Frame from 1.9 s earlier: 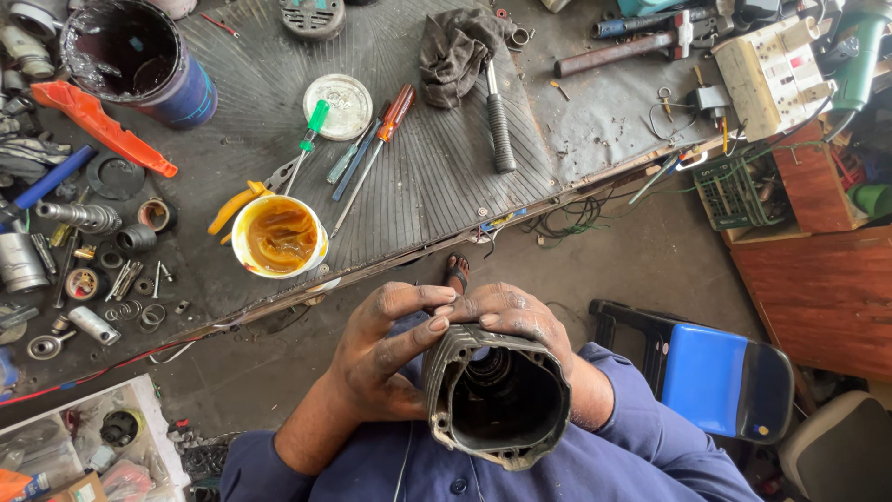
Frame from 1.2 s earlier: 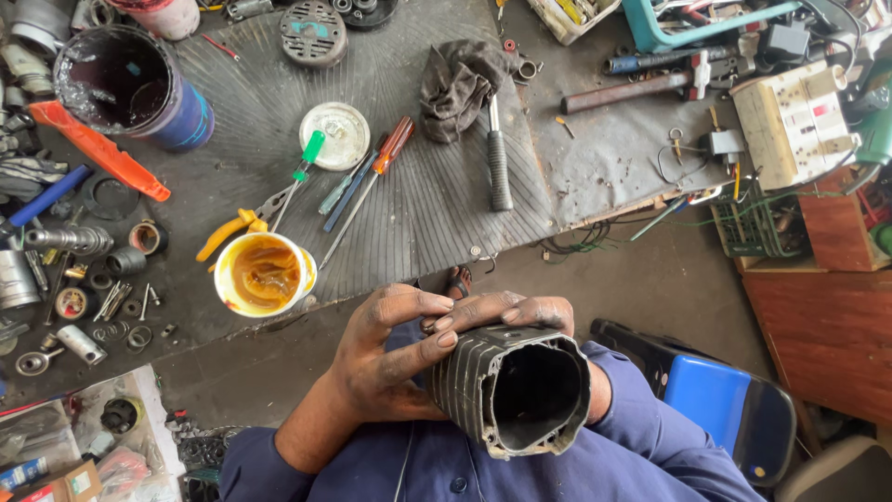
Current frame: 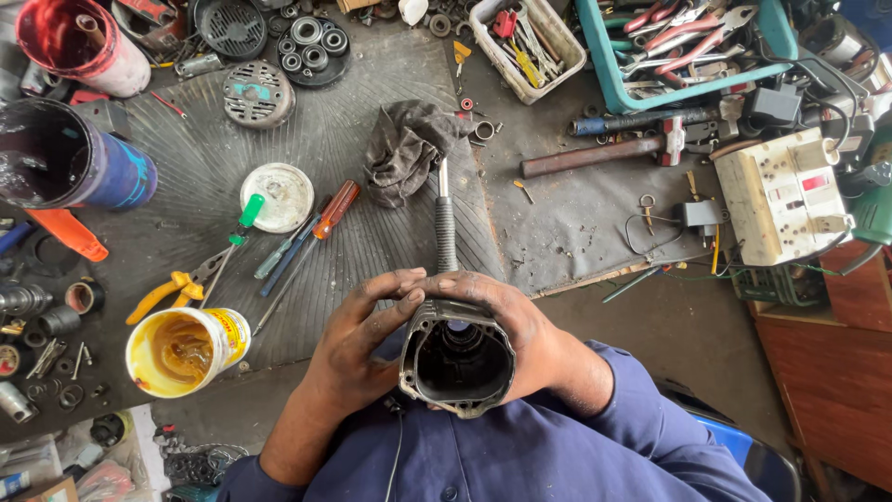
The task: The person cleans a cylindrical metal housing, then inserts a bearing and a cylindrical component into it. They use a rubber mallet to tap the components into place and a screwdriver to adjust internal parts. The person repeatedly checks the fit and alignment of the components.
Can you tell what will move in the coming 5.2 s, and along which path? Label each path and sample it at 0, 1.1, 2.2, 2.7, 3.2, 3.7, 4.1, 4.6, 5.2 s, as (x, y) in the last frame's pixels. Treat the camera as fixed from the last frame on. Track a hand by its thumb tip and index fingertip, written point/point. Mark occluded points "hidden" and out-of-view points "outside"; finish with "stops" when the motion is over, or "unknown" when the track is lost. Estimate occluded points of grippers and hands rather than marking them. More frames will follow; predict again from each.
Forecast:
cylindrical ribbed metal housing: (459, 357) (504, 281) (508, 232) (496, 262) (478, 268) (486, 273) (492, 284) (493, 300) (433, 285)
left hand: (437, 353)/(424, 289) (427, 320)/(422, 268) (423, 328)/(412, 286) (468, 360)/(477, 318) (446, 344)/(450, 327) (449, 356)/(458, 329) (453, 351)/(465, 325) (425, 419)/(460, 352) (424, 353)/(451, 298)
right hand: (446, 404)/(443, 285) (482, 320)/(518, 245) (491, 257)/(533, 208) (468, 285)/(526, 246) (457, 307)/(477, 241) (457, 302)/(487, 234) (465, 326)/(501, 243) (469, 338)/(509, 246) (471, 303)/(437, 260)

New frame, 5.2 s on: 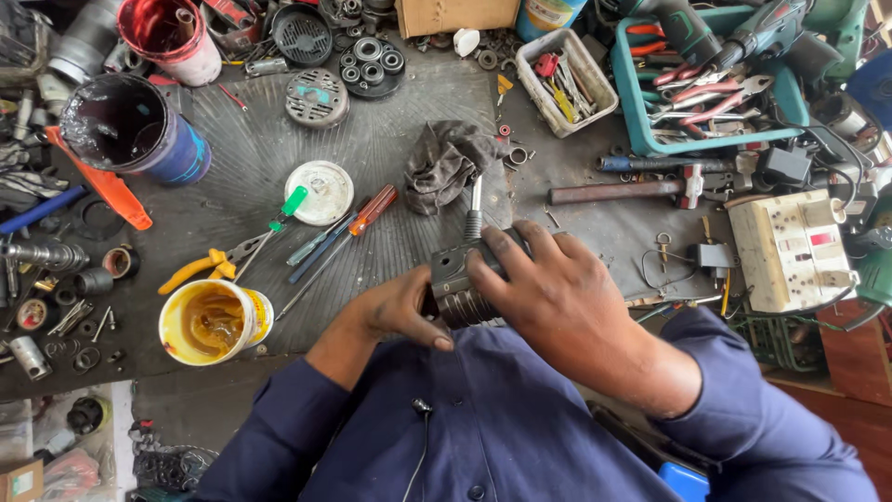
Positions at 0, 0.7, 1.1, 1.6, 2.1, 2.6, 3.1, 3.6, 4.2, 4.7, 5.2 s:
cylindrical ribbed metal housing: (467, 283) (484, 270) (436, 300) (392, 321) (381, 336) (387, 345) (398, 336) (407, 334) (428, 330) (426, 344) (400, 363)
steel bearing sleeve: hidden (394, 287) (377, 317) (336, 327) (344, 352) hidden hidden hidden hidden hidden hidden
left hand: (448, 349)/(476, 303) (357, 332)/(397, 296) (361, 340)/(362, 330) (328, 357)/(320, 343) (320, 388)/(333, 372) (348, 389)/(345, 389) (342, 405)/(352, 382) (365, 394)/(378, 369) (379, 384)/(396, 366) (373, 402)/(384, 386) (352, 426)/(367, 399)
right hand: (506, 300)/(480, 255) (485, 309)/(478, 230) (409, 334)/(441, 268) (363, 345)/(412, 292) (363, 368)/(405, 297) (362, 364)/(392, 306) (371, 351)/(404, 297) (385, 337)/(418, 306) (401, 330)/(441, 297) (394, 347)/(439, 309) (381, 366)/(400, 332)

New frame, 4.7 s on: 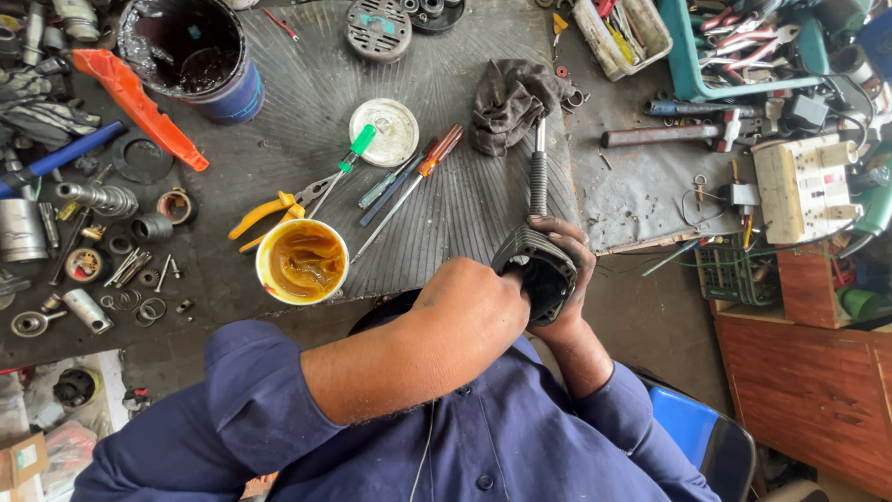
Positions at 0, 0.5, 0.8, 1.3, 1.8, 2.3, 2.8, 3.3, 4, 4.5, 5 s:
cylindrical ribbed metal housing: (537, 273) (520, 290) (527, 290) (547, 292) (564, 290) (618, 235) (679, 211) (684, 227) (662, 229) (661, 223) (669, 205)
left hand: (486, 329)/(492, 315) (456, 355)/(463, 331) (473, 364)/(481, 340) (517, 357)/(558, 325) (527, 323)/(525, 240) (639, 231)/(634, 137) (632, 273)/(633, 261) (617, 281)/(623, 271) (592, 284)/(596, 272) (608, 281)/(605, 271) (648, 162)/(656, 158)
right hand: (497, 279)/(555, 238) (489, 296)/(531, 259) (496, 295)/(546, 267) (513, 282)/(564, 252) (501, 316)/(568, 236) (577, 259)/(640, 190) (648, 222)/(706, 173) (664, 232)/(709, 191) (647, 237)/(681, 193) (647, 223)/(682, 192) (628, 231)/(682, 166)

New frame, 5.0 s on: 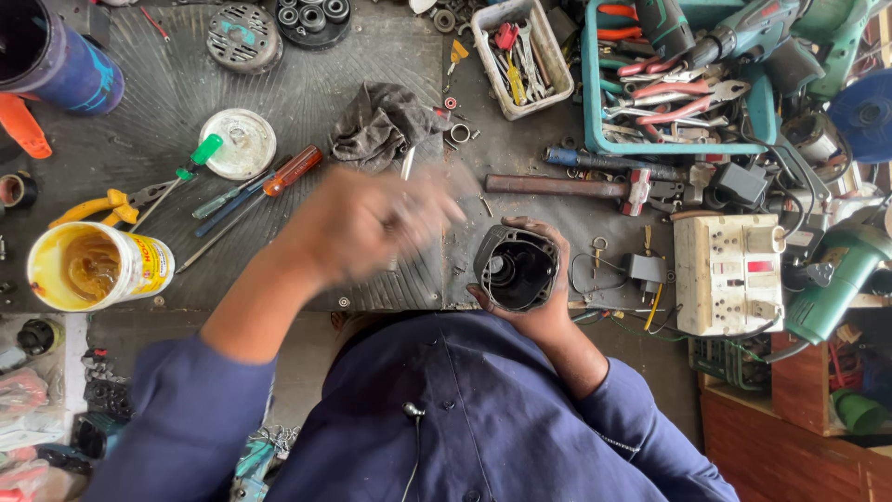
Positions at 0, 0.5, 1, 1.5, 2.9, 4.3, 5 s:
cylindrical ribbed metal housing: (516, 268) (504, 284) (519, 285) (507, 293) (505, 319) (540, 295) (562, 309)
dark grey rag: (381, 125) (385, 115) (310, 90) stops
red-tipped mallet: (408, 167) (408, 167) (406, 174) (306, 126) (467, 391) (263, 326) (327, 262)
left hand: (431, 219)/(447, 216) (377, 105)/(376, 75) (421, 166)/(375, 128) (297, 135)/(309, 128) (526, 460)/(493, 428) (182, 366)/(213, 333) (350, 266)/(313, 212)
right hand: (472, 289)/(530, 227) (468, 304)/(514, 242) (477, 311)/(529, 243) (472, 317)/(518, 247) (474, 345)/(509, 276) (487, 306)/(559, 254) (496, 325)/(585, 256)

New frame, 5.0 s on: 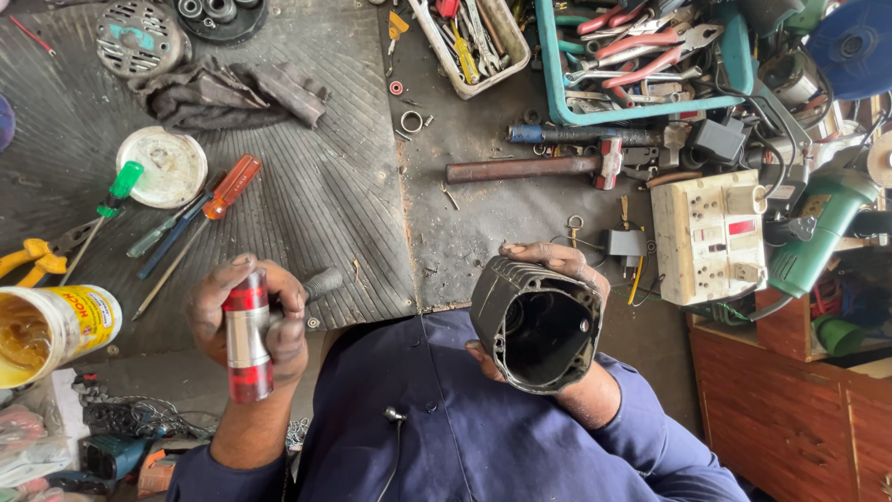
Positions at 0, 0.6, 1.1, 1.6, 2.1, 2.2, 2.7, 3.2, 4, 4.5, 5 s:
cylindrical ribbed metal housing: (535, 323) (531, 335) (531, 345) (455, 401) (284, 437) (265, 430) (231, 408) (243, 402) (369, 391) (467, 365) (471, 325)
red-tipped mallet: (265, 321) (220, 308) (185, 322) (275, 315) (262, 279) (258, 278) (261, 277) (261, 277) (267, 222) (76, 271) (338, 230)
left hand: (296, 313)/(242, 261) (231, 291)/(170, 248) (173, 321)/(120, 247) (332, 296)/(324, 242) (288, 283)/(298, 238) (285, 282)/(294, 240) (284, 278)/(295, 244) (285, 278)/(295, 243) (293, 224)/(281, 202) (113, 290)/(90, 243) (228, 193)/(214, 171)
right hand: (469, 343)/(554, 267) (463, 348)/(553, 276) (466, 368)/(547, 285) (386, 420)/(464, 321) (251, 437)/(279, 327) (234, 435)/(254, 331) (215, 408)/(222, 328) (226, 385)/(231, 326) (340, 415)/(363, 315) (435, 389)/(471, 302) (436, 367)/(468, 277)

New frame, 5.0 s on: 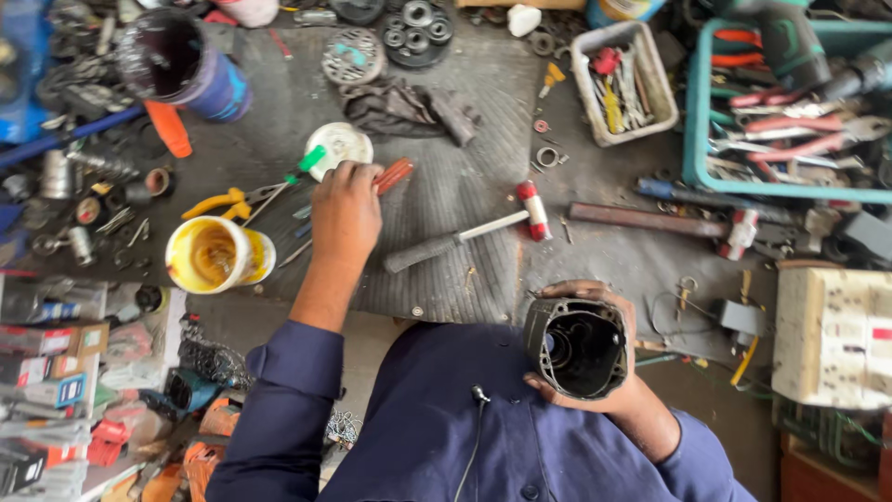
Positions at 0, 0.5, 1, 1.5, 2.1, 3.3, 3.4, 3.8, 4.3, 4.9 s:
cylindrical ribbed metal housing: (576, 346) (550, 345) (444, 378) (433, 395) (437, 410) (446, 395) (440, 390) (427, 420) (449, 405) (438, 407)
green-handled screwdriver: (293, 179) (308, 161) (121, 296) (310, 410) (304, 427) (319, 456) (330, 472) (262, 426) (322, 454) (318, 491)
left hand: (383, 185)/(380, 165) (306, 155)/(306, 145) outside/(93, 307) (222, 423)/(304, 428) (232, 460)/(306, 448) outside/(313, 486) outside/(316, 475) (173, 485)/(261, 464) outside/(316, 479) outside/(310, 497)
right hand: (530, 378)/(586, 299) (507, 381)/(560, 296) (411, 413)/(447, 316) (376, 434)/(418, 332) (369, 439)/(402, 350) (396, 444)/(416, 356) (393, 447)/(421, 354) (391, 454)/(423, 358) (404, 443)/(432, 360) (397, 455)/(419, 367)

